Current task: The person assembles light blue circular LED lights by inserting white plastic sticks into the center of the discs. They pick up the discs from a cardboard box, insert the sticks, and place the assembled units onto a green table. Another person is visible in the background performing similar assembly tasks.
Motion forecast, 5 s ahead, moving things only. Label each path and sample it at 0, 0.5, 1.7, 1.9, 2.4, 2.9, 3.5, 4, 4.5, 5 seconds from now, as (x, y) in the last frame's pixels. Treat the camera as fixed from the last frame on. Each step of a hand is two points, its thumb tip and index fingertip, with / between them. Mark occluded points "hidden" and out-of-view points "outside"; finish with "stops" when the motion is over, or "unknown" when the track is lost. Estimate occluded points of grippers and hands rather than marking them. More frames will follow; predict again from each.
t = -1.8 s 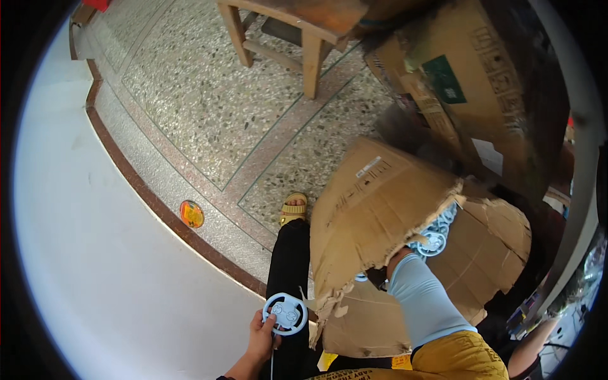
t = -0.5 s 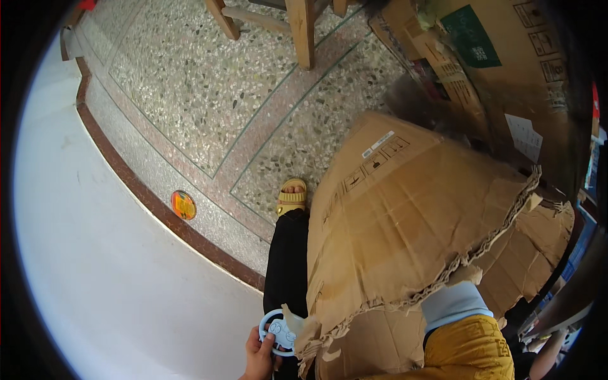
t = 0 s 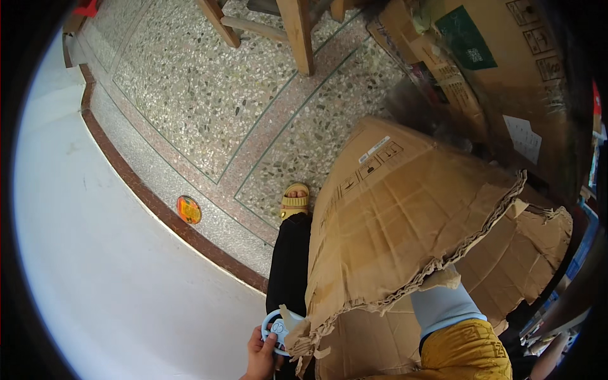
light blue plastic wheel with stick: (282, 332) (279, 334) outside outside hidden hidden hidden hidden hidden hidden
bunch of light blue wheels with sticks: hidden hidden (503, 323) (508, 371) hidden hidden hidden hidden hidden hidden
light blue plastic wheel with stick: hidden hidden (525, 305) (526, 354) hidden hidden hidden hidden hidden hidden
open worn cardboard box: (423, 252) (422, 252) (469, 295) stops
left hand: (280, 339)/(276, 326) (274, 337)/(278, 328) outside outside unknown
right hand: (399, 193)/(400, 188) (394, 196)/(395, 192) (472, 366)/(468, 364) outside unknown

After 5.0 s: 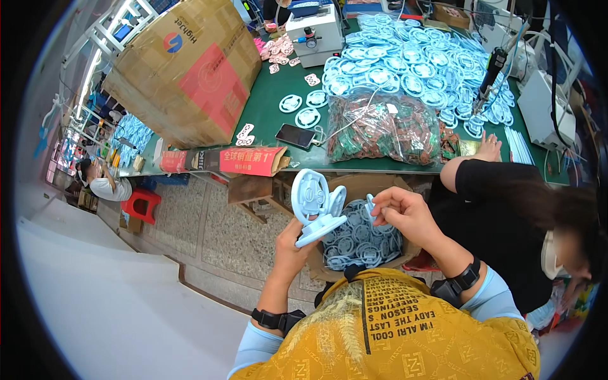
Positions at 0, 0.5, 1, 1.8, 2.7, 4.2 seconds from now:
light blue plastic wheel with stick: (321, 230) (315, 220) (307, 203) (334, 195) (333, 204) (338, 196)
bunch of light blue wheels with sticks: (315, 197) (307, 215) (304, 197) (333, 191) (335, 203) (348, 204)
light blue plastic wheel with stick: (371, 210) (358, 213) (333, 198) hidden hidden (361, 218)
left hand: (321, 236)/(315, 216) (318, 224)/(317, 222) (305, 207)/(317, 202) (328, 199)/(344, 197) (312, 206)/(337, 233) (313, 225)/(321, 237)
right hand: (384, 210)/(376, 203) (368, 189)/(361, 181) (406, 189)/(401, 175) (367, 231)/(361, 206) (358, 206)/(345, 195) (357, 192)/(360, 169)

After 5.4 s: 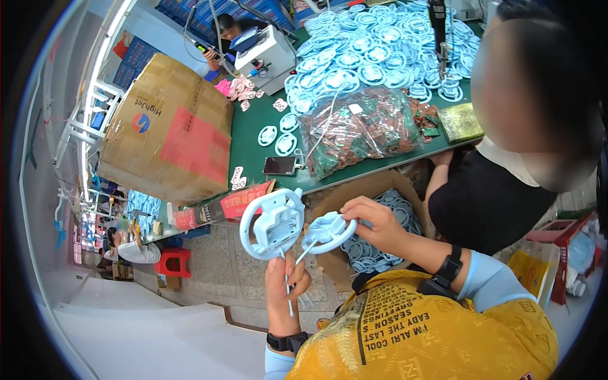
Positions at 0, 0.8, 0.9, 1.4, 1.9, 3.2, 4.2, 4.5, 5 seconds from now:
light blue plastic wheel with stick: (272, 224) (323, 226) (324, 226) (324, 235) (319, 225) (321, 221) (372, 255) (368, 277) (357, 265)
bunch of light blue wheels with sticks: (283, 222) (351, 236) (352, 237) (338, 230) (330, 223) (332, 219) (361, 255) (356, 273) (362, 251)
light blue plastic wheel with stick: (329, 233) (356, 244) (359, 245) (357, 228) (353, 218) (353, 220) (391, 254) hidden hidden
left hand: (274, 256)/(286, 272) (338, 269)/(342, 278) (338, 270)/(343, 279) (316, 273)/(322, 287) (309, 256)/(319, 272) (311, 252)/(320, 266) (367, 272)/(369, 276) (361, 291)/(360, 289) (356, 280)/(354, 274)
right hand: (352, 224)/(347, 217) (361, 209)/(353, 200) (362, 209)/(354, 199) (364, 209)/(355, 197) (365, 201)/(360, 189) (365, 202)/(359, 194) (407, 256)/(407, 253) (413, 270)/(413, 266) (405, 254)/(407, 255)

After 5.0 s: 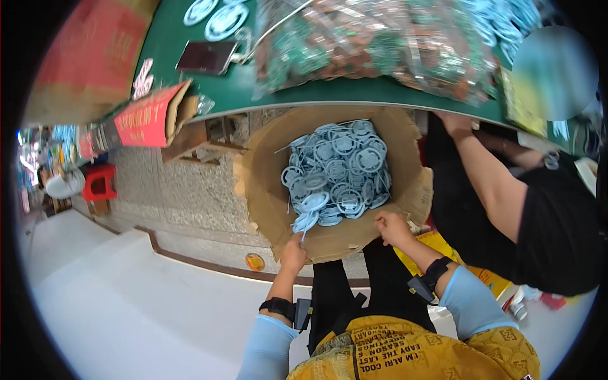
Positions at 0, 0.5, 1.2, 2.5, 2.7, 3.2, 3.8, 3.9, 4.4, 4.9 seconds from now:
pair of light blue wheels with sticks: hidden hidden (288, 159) (333, 265) (354, 281) (362, 305) (329, 287) (316, 288) (335, 266) (319, 244)
left hand: (302, 244)/(299, 233) (322, 281)/(320, 278) (315, 286)/(313, 280) (337, 277)/(326, 245) (355, 305)/(348, 281) (368, 335)/(370, 328) (287, 305)/(279, 281) (269, 284)/(264, 261) (278, 246)/(286, 249) (265, 239)/(272, 247)
right hand: (377, 227)/(377, 227) (327, 181)/(328, 182) (298, 170)/(298, 177) (380, 301)/(381, 295) (388, 293)/(388, 287) (396, 288)/(396, 281) (390, 298)/(392, 289) (392, 309)/(394, 299) (414, 313)/(406, 321) (411, 303)/(396, 308)

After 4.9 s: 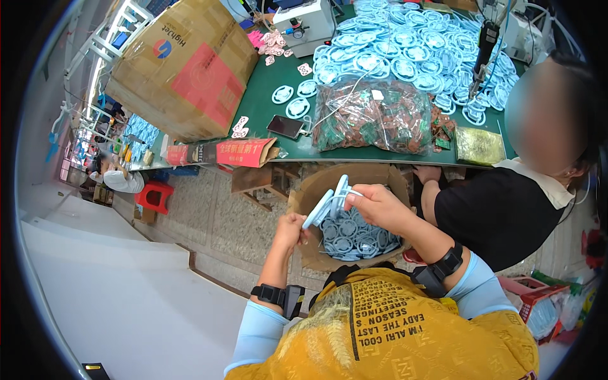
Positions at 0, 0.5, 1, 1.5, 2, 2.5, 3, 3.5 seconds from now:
pair of light blue wheels with sticks: (328, 203) (361, 213) (375, 205) hidden hidden hidden hidden hidden
left hand: (304, 218)/(306, 223) (281, 270)/(287, 277) (282, 292)/(290, 298) (312, 234)/(315, 243) (370, 237)/(371, 248) (382, 278)/(387, 285) (377, 293)/(377, 300) (380, 297)/(375, 301)
right hand: (349, 197)/(348, 210) (367, 223)/(368, 227) (379, 226)/(381, 228) (421, 306)/(421, 306) (440, 324)/(440, 325) (504, 283)/(504, 284) (492, 280)/(494, 278) (485, 289)/(488, 288)

